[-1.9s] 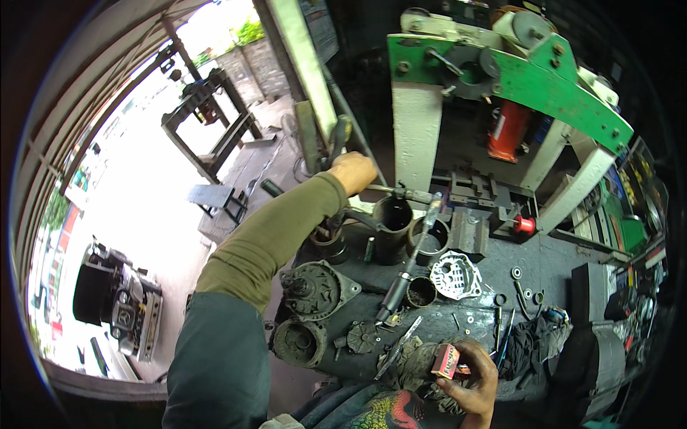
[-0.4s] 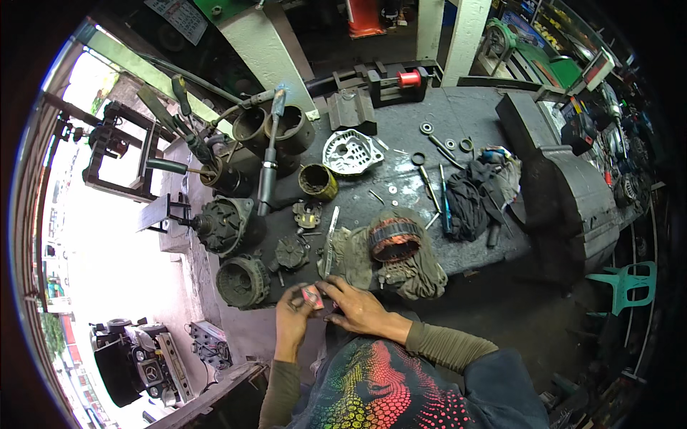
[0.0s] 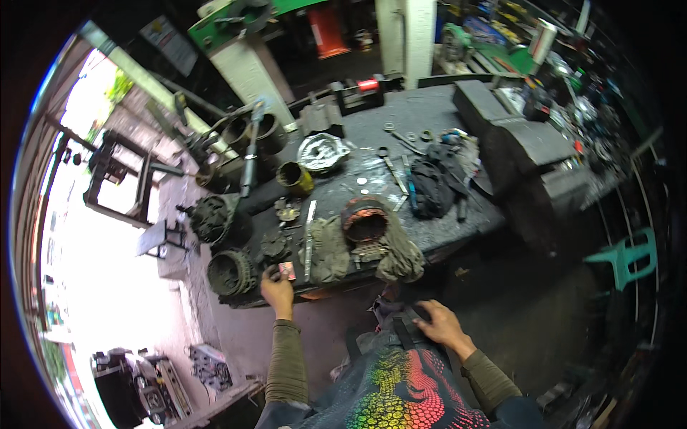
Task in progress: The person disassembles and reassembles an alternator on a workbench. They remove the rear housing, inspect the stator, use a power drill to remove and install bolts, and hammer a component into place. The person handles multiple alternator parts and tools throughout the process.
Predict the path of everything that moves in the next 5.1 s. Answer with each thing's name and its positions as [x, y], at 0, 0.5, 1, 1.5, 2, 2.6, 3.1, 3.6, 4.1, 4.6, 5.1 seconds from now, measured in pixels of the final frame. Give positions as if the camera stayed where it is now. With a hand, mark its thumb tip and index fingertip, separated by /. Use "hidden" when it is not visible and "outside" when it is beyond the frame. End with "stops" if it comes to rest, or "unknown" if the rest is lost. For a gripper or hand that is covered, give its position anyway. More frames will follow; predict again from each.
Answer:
blue-grey cordless impact wrench: hidden [559, 80] [559, 80] [545, 82] [642, 107] [650, 137] [638, 142] [627, 142] [625, 138] stops
left hand: [286, 271]/[275, 267] [383, 303]/[373, 297] [606, 140]/[602, 131] [547, 75]/[532, 55] unknown
right hand: [416, 322]/[419, 303] [471, 368]/[470, 364] [552, 340]/[551, 339] [594, 237]/[592, 233] [634, 136]/[629, 107] [643, 153]/[639, 140] [637, 157]/[632, 145] [635, 154]/[624, 139] [634, 149]/[624, 138] [631, 141]/[620, 130] [633, 143]/[624, 136]

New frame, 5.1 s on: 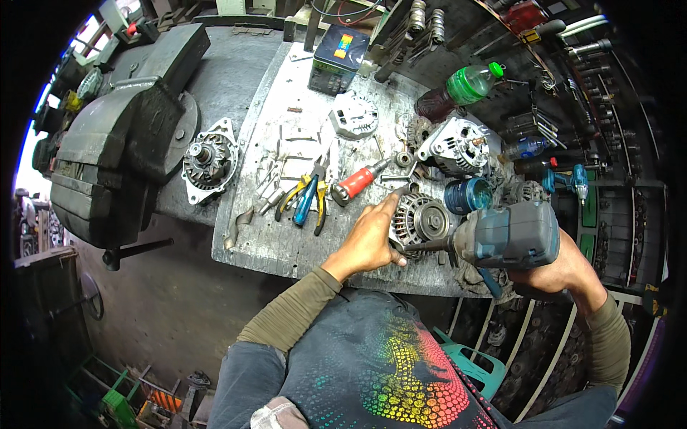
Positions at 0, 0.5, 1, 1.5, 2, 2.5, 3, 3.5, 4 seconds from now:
blue-grey cordless impact wrench: [507, 238] [509, 238] [512, 190] [504, 185] [495, 194] [504, 184] [512, 186] [520, 197] [512, 187]
left hand: [404, 265]/[397, 190] [410, 261]/[406, 195] [398, 232]/[416, 183] [412, 243]/[404, 179] [411, 249]/[407, 194] [410, 250]/[405, 195] [414, 242]/[421, 180] [437, 237]/[449, 192] [435, 240]/[442, 192]
right hand: [513, 275]/[500, 244] [515, 276]/[502, 240] [514, 235]/[501, 192] [505, 229]/[492, 197] [512, 215]/[499, 179] [508, 226]/[497, 201] [517, 228]/[504, 191] [523, 234]/[517, 199] [523, 220]/[515, 199]

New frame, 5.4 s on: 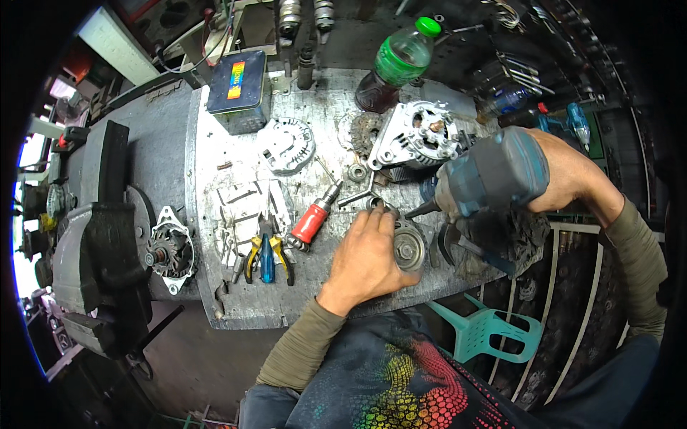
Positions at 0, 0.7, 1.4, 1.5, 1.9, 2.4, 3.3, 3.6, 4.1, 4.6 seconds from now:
blue-grey cordless impact wrench: [492, 175] [505, 177] [555, 281] [549, 292] [540, 286] [521, 274] [536, 263] [563, 291] [606, 275] [637, 170]
alternator front housing with pulley and rotor: [399, 247] [400, 247] [404, 261] [406, 261] [402, 253] [405, 252] [405, 250] [394, 242] [384, 250] [384, 250]
left hand: [410, 267]/[390, 213] [409, 264]/[392, 212] [412, 300]/[439, 249] [409, 300]/[437, 255] [405, 277]/[414, 219] [405, 277]/[410, 219] [402, 277]/[415, 224] [416, 265]/[421, 247] [439, 245]/[433, 230] [298, 259]/[256, 228]
right hand: [522, 200]/[500, 170] [520, 218]/[511, 194] [539, 289]/[531, 253] [529, 295]/[523, 260] [524, 299]/[514, 268] [533, 292]/[522, 245] [525, 283]/[518, 252] [531, 296]/[528, 258] [570, 285]/[579, 247] [438, 121]/[427, 59]

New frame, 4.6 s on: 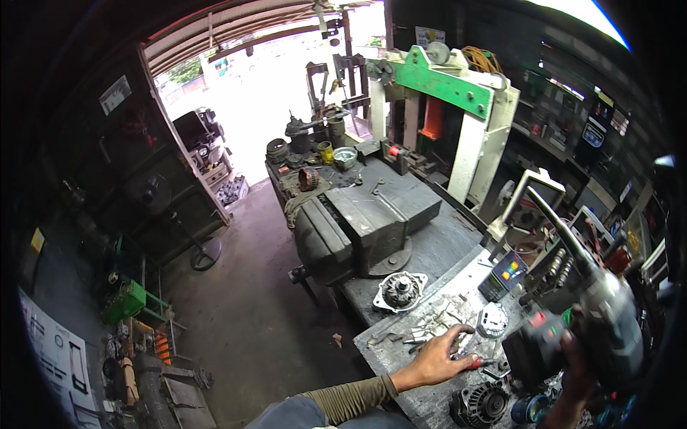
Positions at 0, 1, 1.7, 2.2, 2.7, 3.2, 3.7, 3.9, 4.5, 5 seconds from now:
blue-grey cordless impact wrench: [596, 327] [483, 239] [481, 249] stops
bunch of long metal bolts: hidden hidden hidden [485, 371] [443, 386] [433, 396] [455, 392] [457, 386] [484, 334] [483, 341]
left hand: [475, 358]/[468, 333] [455, 291]/[457, 264] [452, 288]/[449, 266] [487, 376]/[486, 372] [448, 367]/[451, 377] [441, 379]/[446, 387] [454, 370]/[466, 379] [453, 363]/[464, 371] [474, 338]/[484, 333] [470, 367]/[462, 365]
right hand: [568, 335]/[577, 317] [463, 256]/[482, 241] [504, 398]/[507, 396] [539, 389]/[532, 390] [462, 415]/[464, 417] [473, 414]/[476, 413] [459, 395]/[469, 383] [458, 394]/[473, 370] outside [464, 405]/[492, 390]

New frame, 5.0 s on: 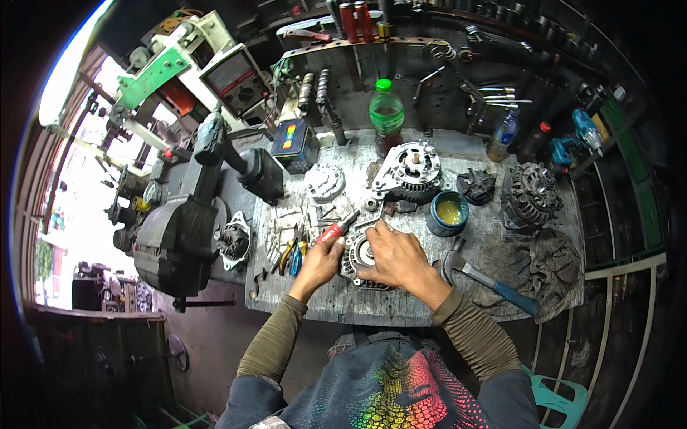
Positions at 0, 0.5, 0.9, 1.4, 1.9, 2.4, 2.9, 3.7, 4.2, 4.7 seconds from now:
alternator front housing with pulley and rotor: [367, 255] [380, 313] [381, 313] [361, 296] [362, 288] stops
alternator rear housing with copper stator: [371, 280] [378, 289] [387, 287] [367, 266] stops
blue-handled claw hammer: [488, 281] [488, 281] [488, 281] [486, 283] [504, 285] [459, 312] [435, 325] [472, 316] [426, 328] [455, 330]
left hand: [340, 238]/[339, 241] [367, 280]/[368, 283] [390, 297]/[372, 271] [363, 278]/[343, 236] [376, 287]/[356, 240] [376, 289]/[355, 241] [375, 293]/[359, 240] [377, 290]/[349, 238] stops
right hand: [359, 275]/[373, 239] [376, 347]/[388, 323] [368, 333]/[390, 325] [472, 285]/[481, 270] [488, 280]/[494, 275] [446, 295]/[443, 303] [436, 307]/[437, 317] [455, 299]/[450, 306] [437, 308]/[435, 318] [444, 314]/[443, 323]

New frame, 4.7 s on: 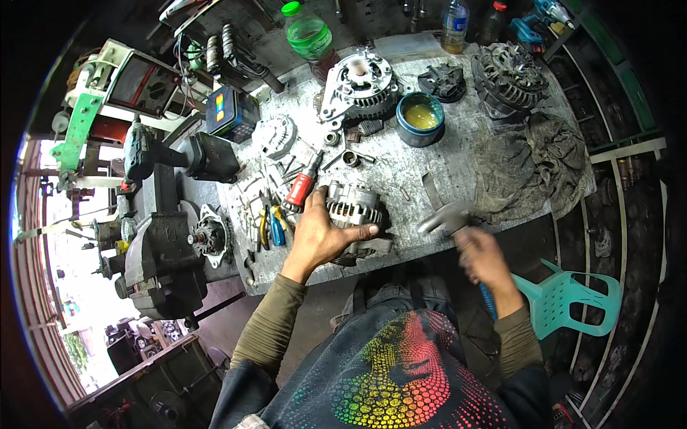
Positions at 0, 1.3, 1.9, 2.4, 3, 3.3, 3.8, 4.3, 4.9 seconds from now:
alternator front housing with pulley and rotor: [350, 233] [351, 239] [352, 234] [350, 237] [354, 237] [336, 250] [340, 248] [308, 275] [321, 197]
alternator rear housing with copper stator: [354, 203] [359, 209] [357, 205] [361, 206] [365, 203] [360, 210] [358, 203] [389, 202] [445, 214]
blue-handled claw hammer: [471, 249] [437, 272] [483, 243] [435, 272] [499, 214] [502, 175] [494, 169] stops
left hand: [371, 233]/[323, 188] [374, 239]/[322, 195] [376, 237]/[318, 194] [375, 238]/[317, 189] [376, 234]/[315, 183] [351, 273]/[306, 228] [352, 272]/[344, 259] [320, 299]/[323, 281] [319, 199]/[324, 202]
right hand: [454, 233]/[455, 243] [440, 252]/[440, 264] [467, 230]/[464, 251] [429, 253]/[435, 266] [486, 215]/[491, 207] [487, 163]/[490, 146] [336, 238]/[338, 194] [385, 206]/[397, 169] [476, 199]/[464, 177]

